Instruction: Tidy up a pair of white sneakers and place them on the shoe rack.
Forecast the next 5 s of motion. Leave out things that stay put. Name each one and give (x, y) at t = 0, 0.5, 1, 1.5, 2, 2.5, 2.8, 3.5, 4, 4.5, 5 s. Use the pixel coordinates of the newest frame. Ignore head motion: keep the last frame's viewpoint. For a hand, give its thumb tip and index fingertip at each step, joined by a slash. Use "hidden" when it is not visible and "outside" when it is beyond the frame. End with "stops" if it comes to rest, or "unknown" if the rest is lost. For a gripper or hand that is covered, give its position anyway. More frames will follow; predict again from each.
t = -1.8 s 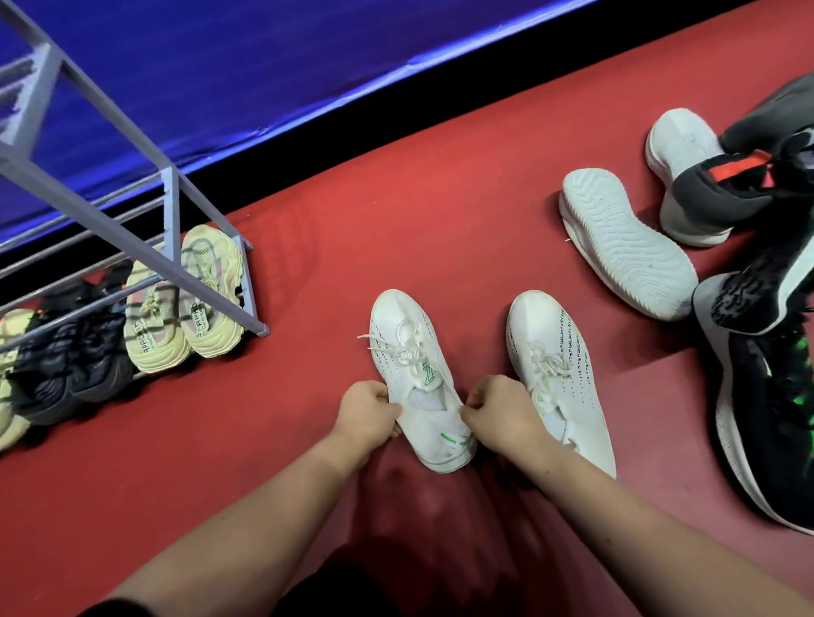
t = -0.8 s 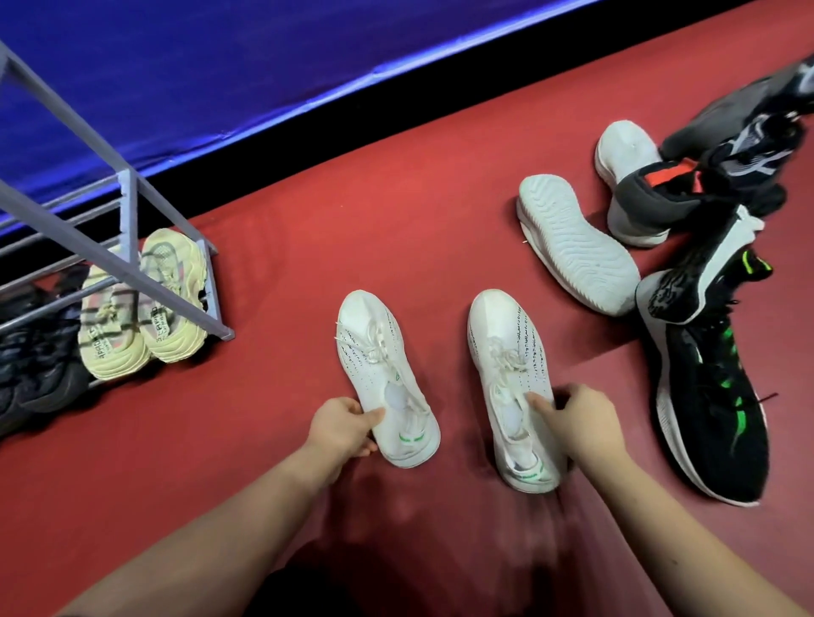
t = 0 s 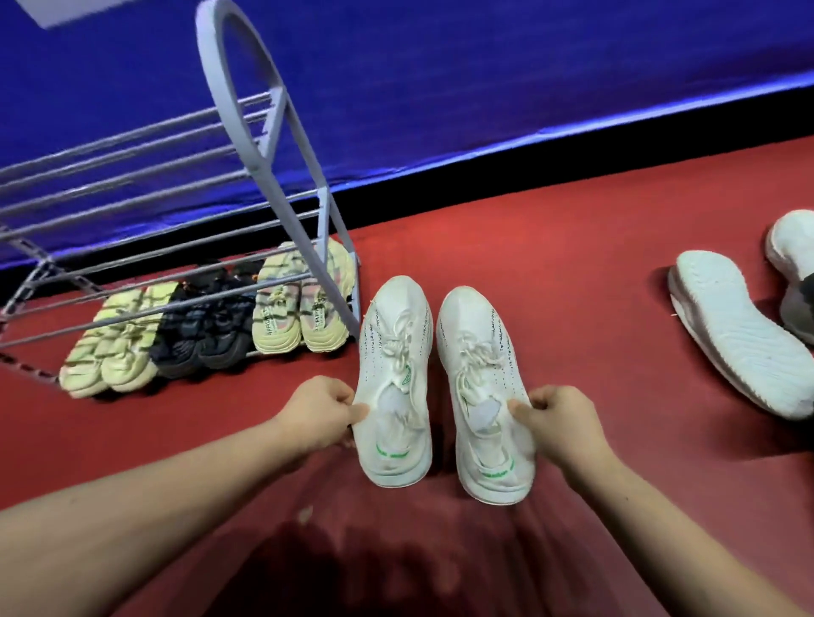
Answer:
white sneaker with green heel mark: (394, 379) (271, 404) (162, 435) (159, 309) (173, 282) (167, 284) (147, 288) (149, 284) (134, 273) stops
white sneaker with green heel mark: (483, 393) (258, 411) (32, 429) (20, 328) (76, 281) (50, 286) (28, 293) (19, 294) (2, 298) (2, 298) hidden
left hand: (360, 411)/(348, 420) (137, 439)/(111, 445) outside outside outside outside/(6, 347) outside outside outside (2, 340)/(1, 362) (232, 308)/(221, 331)
right hand: (515, 402)/(541, 423) (292, 392)/(298, 404) (69, 418)/(54, 427) (51, 318)/(39, 335) (80, 272)/(109, 283) (80, 309)/(80, 316) (66, 309)/(57, 316) (56, 302)/(54, 322) (34, 327)/(44, 343) (86, 325)/(102, 342) (347, 321)/(361, 345)

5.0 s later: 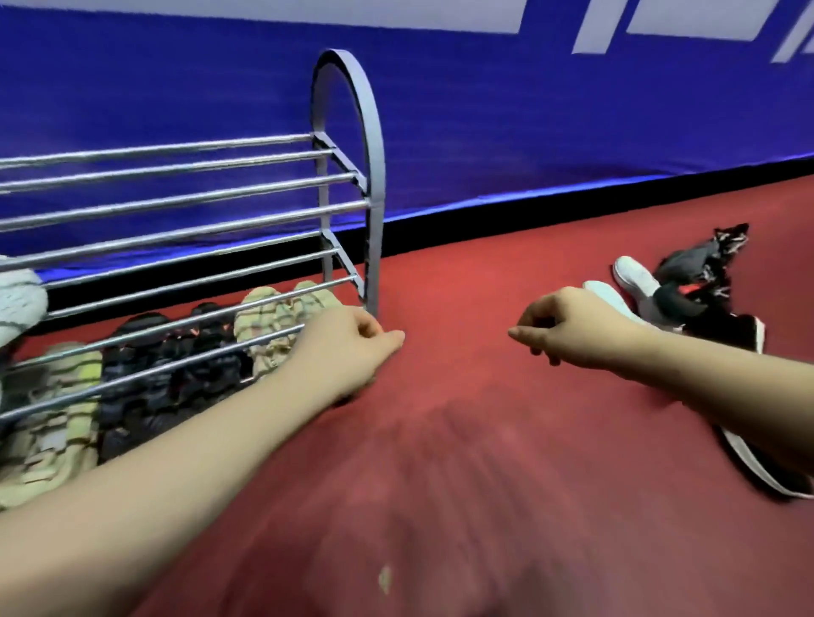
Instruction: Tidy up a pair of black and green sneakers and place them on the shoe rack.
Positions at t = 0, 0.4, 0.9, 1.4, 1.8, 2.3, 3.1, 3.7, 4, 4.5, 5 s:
black and green sneaker: (725, 331) (725, 331) (725, 331) (725, 331) (725, 331) (732, 337) (743, 281) (774, 292) (773, 306) outside outside
left hand: (403, 327)/(384, 354) (588, 282)/(573, 299) (806, 190)/outside (809, 177)/outside (749, 245)/(742, 257) (758, 340)/(752, 354) (746, 277)/(751, 289) (776, 275)/(791, 277) (810, 265)/(793, 298) outside (751, 381)/(733, 369)
right hand: (509, 329)/(523, 347) (677, 322)/(672, 322) outside outside outside (777, 325)/(739, 314) (761, 252)/(768, 266) (781, 264)/(787, 281) outside outside outside

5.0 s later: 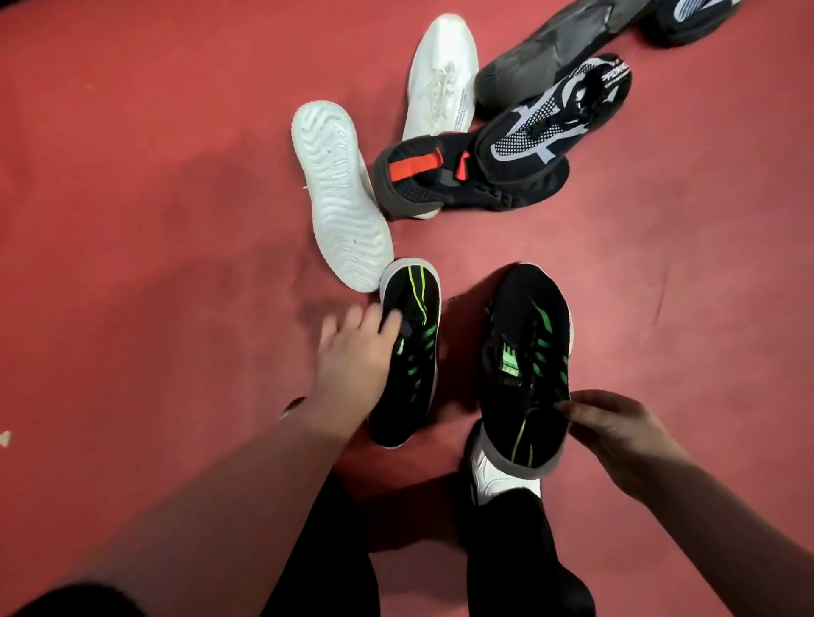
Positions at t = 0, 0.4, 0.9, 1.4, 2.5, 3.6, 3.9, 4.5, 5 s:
black and green sneaker: (525, 369) (541, 354) (567, 355) (550, 364) (490, 354) outside outside outside outside
black and green sneaker: (407, 354) (403, 361) (382, 373) (420, 352) (387, 335) outside hidden outside outside
left hand: (379, 347)/(393, 316) (397, 298)/(419, 297) (321, 317)/(334, 311) (356, 419)/(363, 424) (343, 358)/(347, 366) outside outside outside outside
right hand: (561, 417)/(553, 406) (572, 404)/(565, 394) (618, 418)/(594, 395) (606, 439)/(583, 405) (523, 410)/(524, 387) outside unknown

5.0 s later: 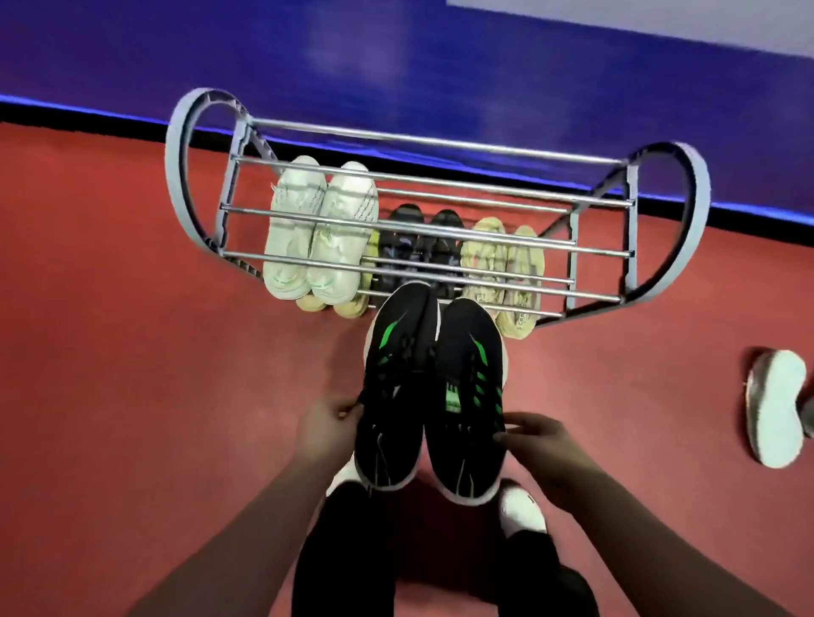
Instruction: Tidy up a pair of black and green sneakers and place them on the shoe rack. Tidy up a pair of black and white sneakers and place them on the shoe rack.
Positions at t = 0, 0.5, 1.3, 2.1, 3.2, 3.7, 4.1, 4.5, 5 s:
black and green sneaker: (466, 401) (441, 317) (457, 261) (454, 259) (441, 244) (441, 244) hidden hidden hidden
black and green sneaker: (396, 385) (378, 288) (397, 235) (398, 236) (560, 227) (560, 227) hidden hidden hidden
left hand: (361, 410)/(375, 403) (353, 323)/(364, 323) (373, 296)/(369, 302) (377, 300)/(380, 303) (727, 358)/(708, 363) outside outside outside outside
right hand: (496, 443)/(491, 421) (457, 356)/(454, 343) (458, 300)/(467, 298) (459, 296)/(454, 297) (810, 472)/outside outside outside outside outside

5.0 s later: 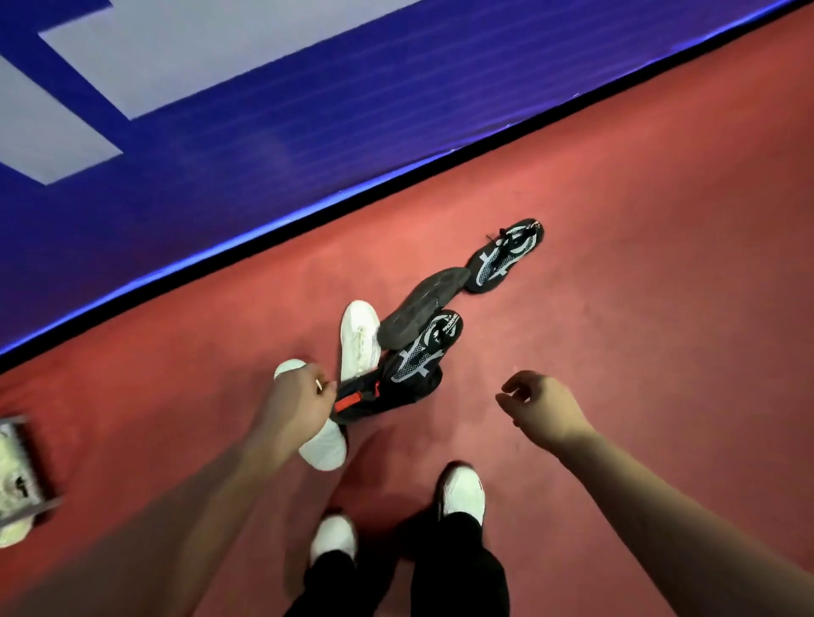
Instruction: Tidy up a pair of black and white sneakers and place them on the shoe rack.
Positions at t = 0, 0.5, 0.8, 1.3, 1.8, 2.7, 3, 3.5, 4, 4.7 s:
black and white patterned sneaker: (422, 347) (422, 347) (422, 347) (422, 350) (415, 350) (418, 315) stops
black and white patterned sneaker: (504, 254) (504, 254) (504, 254) (504, 254) (504, 254) (504, 254) (497, 259) (486, 271) (468, 284) (463, 288)
black sneaker with orange heel tab: (422, 308) (422, 308) (422, 308) (422, 308) (415, 292) (396, 249) stops
left hand: (328, 380)/(327, 386) (400, 366)/(399, 369) (436, 363)/(430, 366) (406, 353)/(386, 356) (395, 355)/(376, 326) (398, 317)/(369, 301) (415, 329)/(409, 336) (422, 330)/(417, 336) (422, 329)/(421, 336) (427, 328)/(424, 337)
right hand: (500, 395)/(503, 393) (555, 340)/(555, 336) (554, 321)/(554, 317) (462, 323)/(454, 309) (453, 322)/(438, 299) (471, 306)/(481, 307) (505, 282)/(495, 270) (474, 275)/(475, 275) (488, 279)/(490, 279) (488, 305)/(489, 295)

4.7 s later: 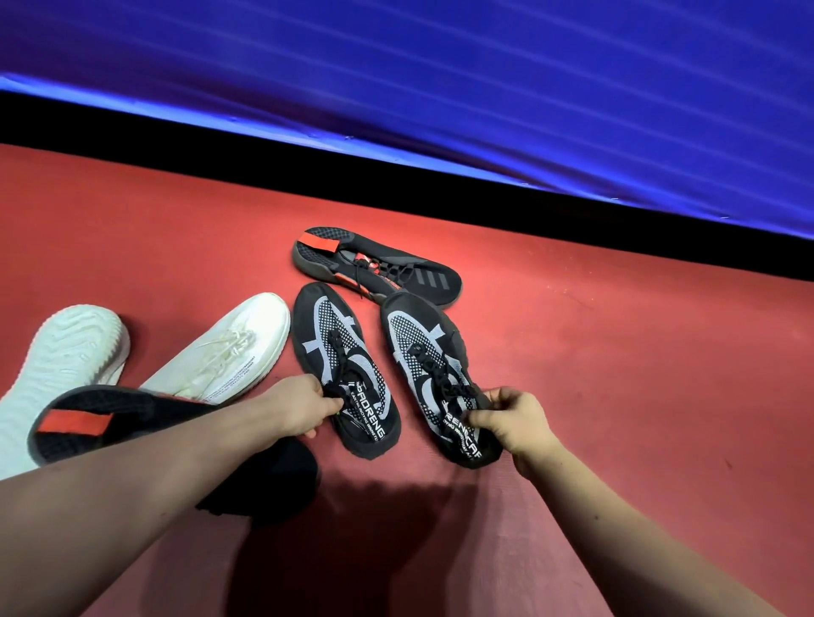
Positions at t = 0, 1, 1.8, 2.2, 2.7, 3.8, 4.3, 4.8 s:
black and white patterned sneaker: (345, 369) (347, 371) (274, 414) hidden hidden hidden hidden hidden
black and white patterned sneaker: (440, 378) (432, 377) (426, 440) hidden hidden hidden hidden hidden
left hand: (342, 399)/(327, 411) (356, 419)/(352, 415) (260, 514)/(268, 474) unknown
right hand: (462, 425)/(473, 410) (451, 406)/(463, 400) (466, 467)/(477, 474) unknown

